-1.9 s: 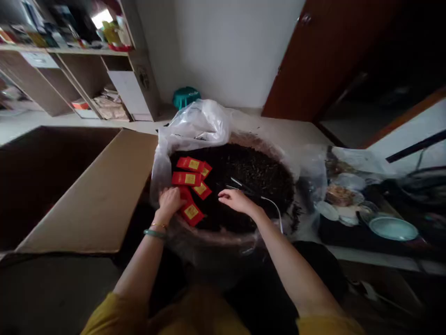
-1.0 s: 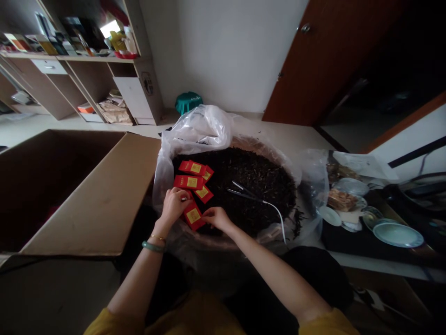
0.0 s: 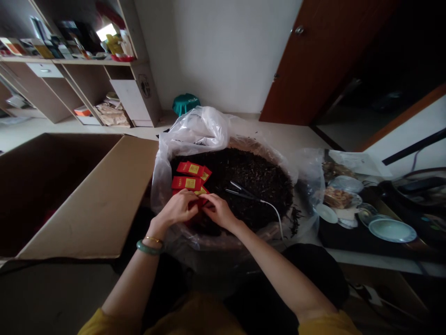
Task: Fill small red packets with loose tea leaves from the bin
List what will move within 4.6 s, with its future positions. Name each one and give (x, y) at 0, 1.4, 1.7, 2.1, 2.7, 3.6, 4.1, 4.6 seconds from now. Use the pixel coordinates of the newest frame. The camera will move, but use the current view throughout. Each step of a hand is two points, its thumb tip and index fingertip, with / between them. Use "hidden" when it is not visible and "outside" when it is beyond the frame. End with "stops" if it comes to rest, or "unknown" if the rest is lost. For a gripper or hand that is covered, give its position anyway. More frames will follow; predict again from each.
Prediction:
red tea packet with yellow label: (199, 208) (205, 212) (208, 212) (212, 200) (223, 193) (222, 201) (213, 201) (209, 198)
left hand: (195, 206)/(201, 204) (214, 201)/(207, 203) (227, 205)/(215, 205) (213, 185)/(211, 198) (224, 201)/(226, 182) (223, 206)/(223, 192) (217, 208)/(214, 194) (214, 203)/(208, 192)
right hand: (204, 209)/(197, 196) (213, 202)/(216, 207) (211, 207)/(218, 211) (208, 207)/(209, 210) (221, 189)/(216, 190) (221, 189)/(216, 198) (227, 193)/(225, 195) (231, 230)/(220, 204)

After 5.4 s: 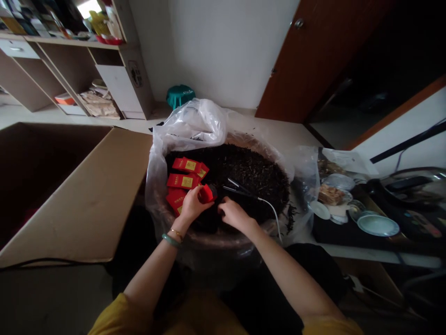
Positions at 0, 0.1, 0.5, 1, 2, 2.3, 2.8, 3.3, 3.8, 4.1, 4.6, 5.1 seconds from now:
red tea packet with yellow label: (206, 195) (206, 194) (210, 197) (215, 200) (210, 208) (211, 211) (209, 211) (208, 210) stops
handful of dark tea leaves: hidden (227, 205) (229, 190) (226, 190) hidden hidden hidden hidden hidden hidden hidden hidden
left hand: (212, 202)/(204, 187) (212, 202)/(205, 188) (216, 203)/(210, 182) (218, 208)/(216, 192) (209, 208)/(211, 209) (210, 210)/(212, 208) (207, 205)/(207, 206) (205, 203)/(209, 202) (205, 203)/(209, 199) (210, 214)/(211, 197) (209, 212)/(209, 207) (208, 210)/(210, 204)
right hand: (226, 215)/(219, 214) (227, 208)/(221, 207) (228, 184)/(229, 180) (230, 180)/(227, 179) (216, 203)/(209, 198) (215, 201)/(205, 196) (222, 231)/(214, 208) (222, 196)/(219, 189) (212, 208)/(205, 200) (210, 212)/(211, 213) (209, 215)/(212, 213) (209, 213)/(206, 210)

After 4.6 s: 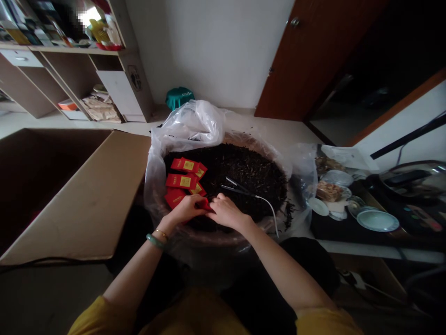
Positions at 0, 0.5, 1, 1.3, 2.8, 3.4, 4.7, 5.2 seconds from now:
black heat sealer with white cord: (238, 188) (238, 188) (238, 188) (238, 188) (217, 194) (219, 194) (226, 185) (242, 195)
left hand: (206, 211)/(207, 205) (206, 208)/(207, 203) (210, 195)/(208, 199) (213, 192)/(211, 195) (218, 206)/(217, 203) (220, 213)/(217, 205) (212, 197)/(209, 195) (209, 193)/(209, 195)
right hand: (206, 214)/(210, 211) (206, 212)/(204, 209) (209, 196)/(208, 193) (213, 193)/(213, 193) (224, 201)/(218, 192) (226, 202)/(220, 190) (232, 192)/(228, 182) (212, 196)/(211, 192)

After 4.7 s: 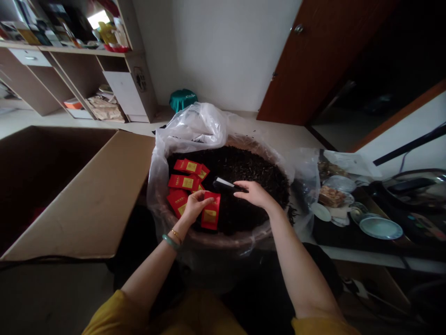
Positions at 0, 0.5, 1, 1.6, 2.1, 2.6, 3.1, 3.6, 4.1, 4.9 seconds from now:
red tea packet with yellow label: (210, 211) (211, 211) (210, 207) (179, 162) stops
red tea packet with yellow label: (179, 204) (179, 204) (179, 204) (186, 213) (196, 212) (208, 219) (214, 207) (220, 196) (217, 195) (215, 207)
black heat sealer with white cord: (230, 187) (245, 197) stops
left hand: (215, 199)/(211, 196) (211, 195)/(211, 197) (204, 188)/(203, 189) (184, 205)/(179, 200) (187, 198)/(192, 197) (210, 207)/(209, 210) (222, 212)/(224, 214) (213, 202)/(216, 188) (212, 203)/(210, 187) (212, 211)/(213, 199)
right hand: (235, 194)/(231, 184) (214, 197)/(213, 194) (219, 189)/(215, 188) (219, 194)/(216, 193) (214, 199)/(207, 193) (211, 212)/(212, 209) (214, 218)/(213, 216) (216, 190)/(214, 199) (215, 192)/(210, 195) (213, 195)/(204, 208)

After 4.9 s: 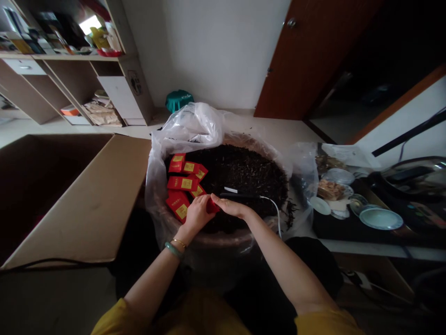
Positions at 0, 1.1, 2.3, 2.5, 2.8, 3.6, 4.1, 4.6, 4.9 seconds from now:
red tea packet with yellow label: (212, 206) (199, 198) (199, 211) (201, 213) (197, 213) (202, 210) (200, 211) (201, 211) (202, 207)
red tea packet with yellow label: (198, 192) (198, 192) (198, 192) (198, 193) (201, 195) (208, 188) stops
handful of dark tea leaves: hidden hidden hidden hidden hidden (219, 194) (206, 191) hidden hidden
left hand: (211, 210)/(212, 199) (204, 205)/(197, 188) (197, 205)/(195, 209) (201, 211)/(197, 213) (198, 203)/(196, 209) (198, 205)/(207, 202) (197, 205)/(202, 201) (199, 203)/(203, 193) (202, 212)/(205, 203)
right hand: (210, 195)/(203, 208) (213, 230)/(204, 214) (215, 209)/(219, 186) (210, 214)/(209, 184) (216, 226)/(212, 207) (211, 201)/(212, 195) (203, 198)/(198, 186) (203, 205)/(194, 189) (205, 212)/(197, 193)

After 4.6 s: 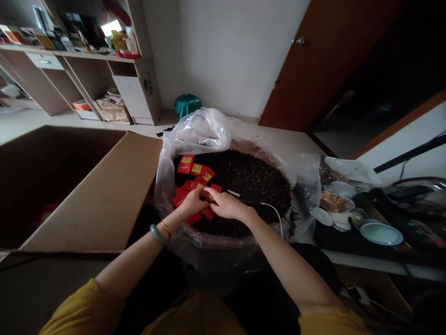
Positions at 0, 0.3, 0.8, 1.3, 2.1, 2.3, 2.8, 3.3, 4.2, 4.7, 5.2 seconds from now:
red tea packet with yellow label: (208, 211) (209, 208) (213, 207) (220, 210) (217, 208) (217, 207) (218, 211) (218, 212) (213, 213) (208, 204) hidden
black heat sealer with white cord: (245, 198) (245, 198) (245, 198) (241, 197) (237, 196) (242, 184) (227, 197) (230, 196) (225, 197) (243, 185) (246, 192)
left hand: (206, 203)/(210, 194) (208, 213)/(212, 204) (217, 195)/(209, 193) (228, 205)/(225, 199) (226, 208)/(225, 204) (226, 208)/(225, 204) (227, 213)/(226, 207) (227, 213)/(224, 208) (221, 197)/(220, 197) (212, 188)/(210, 189) (178, 162)/(170, 155)
right hand: (210, 205)/(203, 190) (212, 213)/(204, 193) (230, 187)/(227, 186) (222, 195)/(226, 196) (240, 202)/(239, 194) (243, 194)/(244, 184) (230, 204)/(226, 196) (234, 204)/(230, 196) (228, 205)/(224, 197) (241, 194)/(244, 184) (247, 199)/(250, 191)

